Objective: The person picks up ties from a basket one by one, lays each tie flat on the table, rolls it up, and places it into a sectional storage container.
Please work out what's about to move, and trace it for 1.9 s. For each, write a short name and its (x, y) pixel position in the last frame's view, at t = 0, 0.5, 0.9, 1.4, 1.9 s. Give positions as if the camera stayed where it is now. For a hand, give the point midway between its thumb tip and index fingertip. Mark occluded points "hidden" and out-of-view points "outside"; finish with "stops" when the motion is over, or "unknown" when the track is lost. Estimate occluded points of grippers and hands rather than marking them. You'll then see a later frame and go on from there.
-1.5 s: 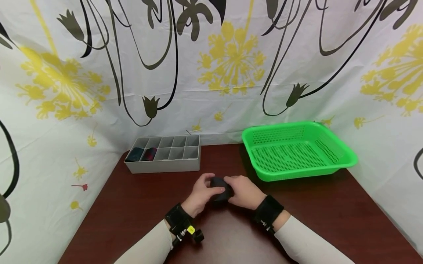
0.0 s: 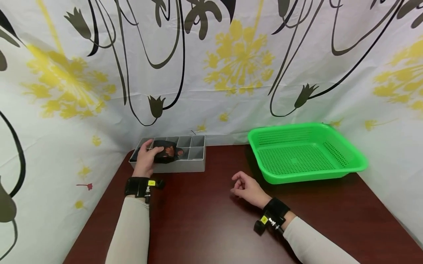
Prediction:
left hand: (156, 143) (162, 145) (168, 149) (169, 151) (169, 156)
right hand: (233, 187) (235, 191) (229, 186) (202, 171) (202, 173)

